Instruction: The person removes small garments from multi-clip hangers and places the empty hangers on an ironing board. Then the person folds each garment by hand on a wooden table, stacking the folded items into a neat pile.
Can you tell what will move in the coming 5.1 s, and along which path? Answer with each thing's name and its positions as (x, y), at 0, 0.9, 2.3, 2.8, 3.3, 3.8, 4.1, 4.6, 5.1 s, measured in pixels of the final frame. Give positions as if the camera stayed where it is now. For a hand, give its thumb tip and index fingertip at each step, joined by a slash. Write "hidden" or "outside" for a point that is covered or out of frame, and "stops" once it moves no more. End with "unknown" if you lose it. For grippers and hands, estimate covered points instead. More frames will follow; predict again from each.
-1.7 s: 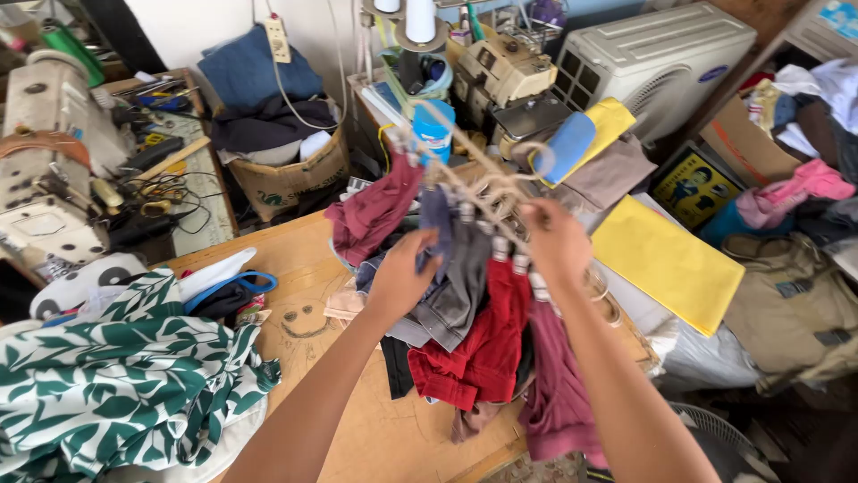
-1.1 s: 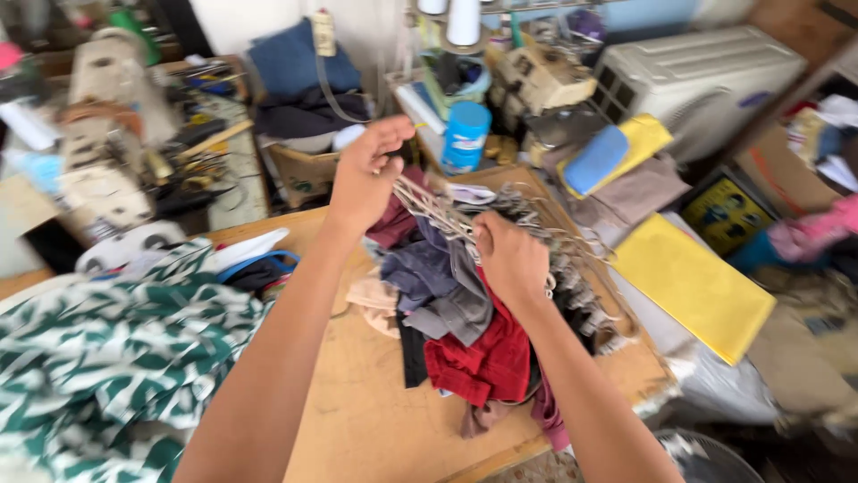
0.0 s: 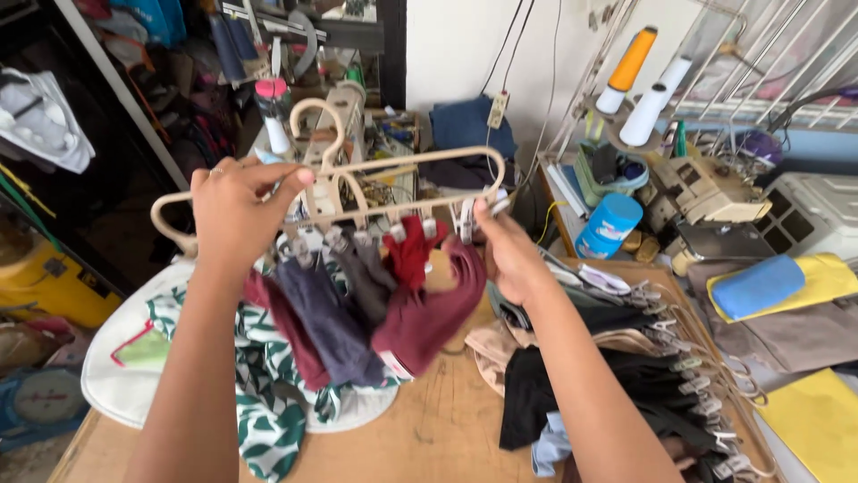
beige clip hanger: (335, 192) (342, 239) (331, 227) (338, 227) (345, 222) (351, 220) (352, 218) (359, 216) (393, 198)
dusty maroon underwear: (288, 326) (268, 378) (255, 378) (258, 385) (266, 393) (269, 387) (270, 389) (271, 387) (296, 361)
slate blue underwear: (332, 322) (309, 350) (294, 353) (297, 356) (302, 350) (306, 350) (307, 348) (310, 349) (352, 341)
gray underwear: (369, 279) (357, 345) (349, 342) (357, 339) (367, 332) (374, 330) (374, 331) (372, 336) (394, 330)
red underwear: (413, 252) (392, 348) (378, 334) (377, 332) (385, 326) (384, 335) (375, 361) stops
maroon underwear with white tag: (432, 315) (430, 340) (390, 310) (387, 313) (361, 318) stops
left hand: (310, 176)/(299, 172) (343, 227)/(335, 227) (330, 209)/(318, 209) (338, 206)/(327, 210) (341, 201)/(330, 209) (347, 200)/(336, 206) (348, 200)/(337, 205) (353, 199)/(341, 205) (326, 226)/(320, 229)
right hand: (483, 202)/(461, 211) (457, 258)/(446, 263) (429, 246)/(427, 242) (422, 246)/(420, 245) (410, 244)/(410, 235) (408, 234)/(411, 221) (371, 252)/(376, 229) (360, 253)/(365, 236) (405, 225)/(401, 227)

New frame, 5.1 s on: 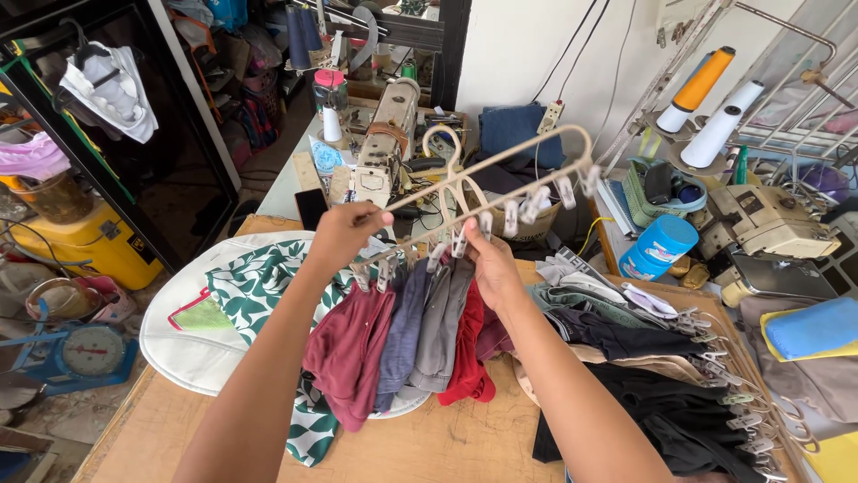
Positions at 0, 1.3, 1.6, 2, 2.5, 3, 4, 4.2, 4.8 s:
beige clip hanger: (459, 199) (464, 197) (461, 194) (460, 184) (446, 201) (477, 175) (305, 193) (206, 222) outside
dusty maroon underwear: (349, 349) (349, 335) (350, 335) (348, 334) (343, 337) (359, 344) (322, 396) (322, 396) hidden
left hand: (392, 219)/(383, 221) (395, 190)/(376, 190) (392, 189)/(372, 192) (373, 184)/(367, 184) (369, 193)/(365, 193) (388, 187)/(387, 192) (217, 188)/(221, 197) (94, 215)/(101, 226) outside
right hand: (468, 227)/(462, 228) (412, 237)/(404, 230) (396, 243)/(398, 230) (399, 223)/(396, 225) (363, 248)/(366, 237) (400, 236)/(398, 227) (426, 214)/(423, 211) (329, 197)/(338, 194) (6, 283)/(3, 294)

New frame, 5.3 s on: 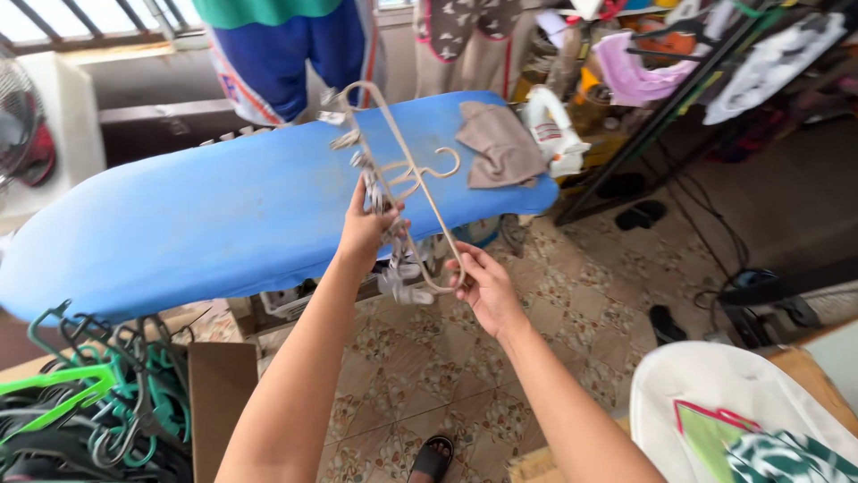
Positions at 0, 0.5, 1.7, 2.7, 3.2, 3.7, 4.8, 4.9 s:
beige clip hanger: (395, 181) (401, 152) hidden hidden hidden hidden hidden hidden
left hand: (393, 213)/(362, 174) (431, 232)/(409, 203) outside outside outside outside unknown
right hand: (472, 251)/(460, 243) (434, 223)/(441, 208) outside outside outside outside unknown

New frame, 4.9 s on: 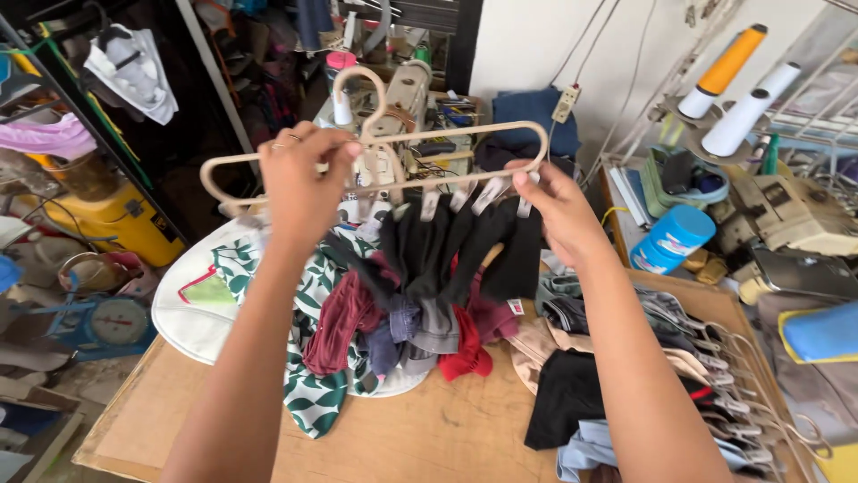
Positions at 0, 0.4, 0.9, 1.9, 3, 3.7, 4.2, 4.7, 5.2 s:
beige clip hanger: (378, 164) (349, 215) (347, 213) (374, 193) (388, 196) (402, 209) (401, 199) (400, 208) (425, 219)
bunch of black socks: (449, 252) (402, 301) (407, 302) (415, 279) (424, 281) (419, 292) (416, 286) (418, 294) (427, 296)
dark navy sock: (355, 264) (301, 302) (307, 308) (320, 293) (322, 298) (329, 299) (326, 296) (329, 302) (340, 307)
small white socks: hidden (207, 324) (218, 313) hidden hidden hidden hidden hidden (311, 323)
left hand: (357, 147)/(351, 145) (339, 198)/(337, 199) (335, 196)/(328, 197) (359, 174)/(351, 180) (372, 181)/(366, 188) (387, 192)/(378, 198) (386, 183)/(378, 187) (387, 192)/(379, 197) (387, 227)/(376, 223)
right hand: (519, 177)/(515, 166) (466, 232)/(459, 232) (474, 222)/(460, 228) (483, 204)/(470, 210) (475, 217)/(473, 211) (477, 224)/(464, 224) (485, 211)/(467, 212) (462, 238)/(456, 234) (484, 217)/(470, 221)

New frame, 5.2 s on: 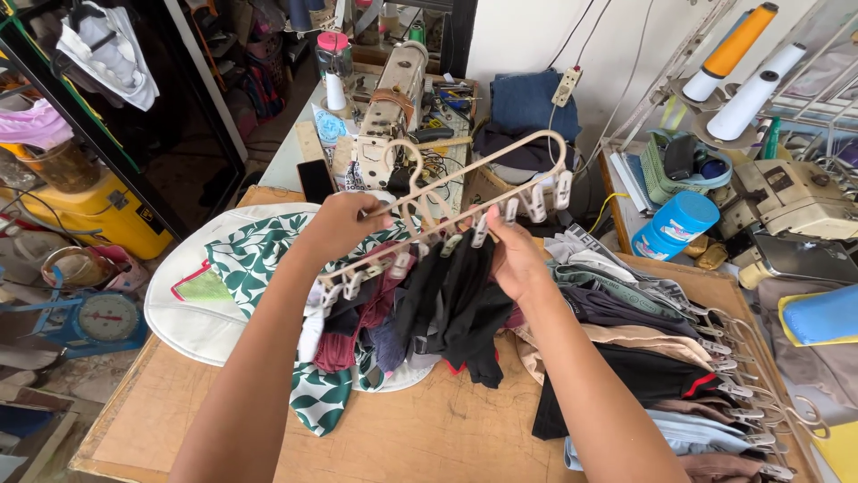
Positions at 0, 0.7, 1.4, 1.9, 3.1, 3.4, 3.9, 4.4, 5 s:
beige clip hanger: (429, 212) (460, 191) (464, 163) (480, 173) (530, 159) (532, 166) (526, 160) (358, 264) (156, 336)
dark navy sock: (349, 309) (353, 284) (371, 271) (394, 281) (421, 413) stops
small white socks: (312, 322) (314, 288) (319, 262) (348, 279) (388, 295) (408, 282) (401, 366) stops
left hand: (390, 222)/(378, 217) (381, 179)/(366, 176) (345, 145)/(344, 139) (371, 159)/(372, 160) (397, 168)/(404, 178) (404, 174)/(411, 178) (396, 171)/(405, 177) (254, 256)/(258, 258) (209, 328)/(176, 316)
right hand: (492, 210)/(477, 213) (490, 215)/(474, 214) (491, 186)/(475, 185) (417, 214)/(415, 204) (416, 232)/(413, 225) (405, 242)/(408, 230) (411, 242)/(409, 231) (499, 226)/(474, 229) (274, 310)/(269, 322)

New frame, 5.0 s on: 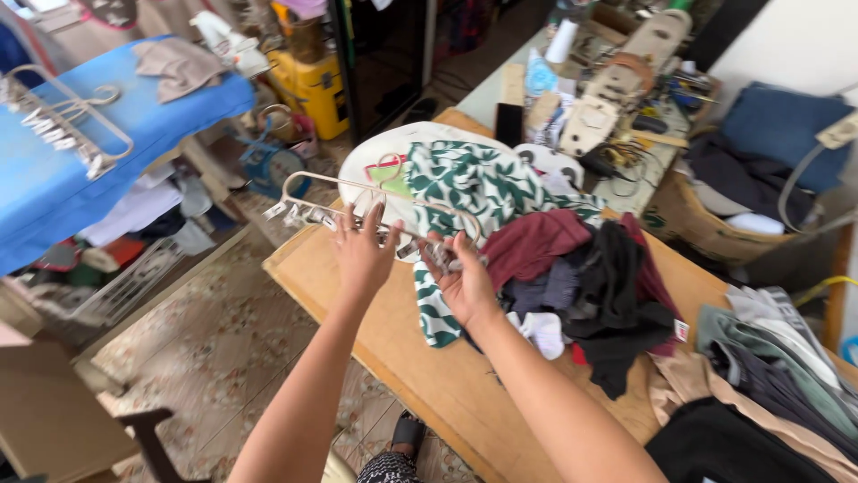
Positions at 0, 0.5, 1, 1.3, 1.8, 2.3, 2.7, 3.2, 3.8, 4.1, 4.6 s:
beige clip hanger: (379, 215) (386, 244) (414, 262) stops
beige clip hanger with assorted underwear: outside outside outside outside outside outside outside outside (745, 153) (666, 179) (702, 182)
left hand: (400, 226)/(379, 204) (417, 286)/(399, 256) (652, 308)/(657, 280) (821, 465)/(830, 436) outside outside outside (822, 135)/(793, 137) (677, 106)/(661, 107) (624, 145)/(604, 154) (649, 145)/(627, 159)
right hand: (462, 237)/(453, 245) (455, 296)/(466, 281) (660, 319)/(661, 314) outside outside outside outside outside (813, 207)/(756, 215) (713, 233)/(679, 242) (755, 230)/(736, 228)

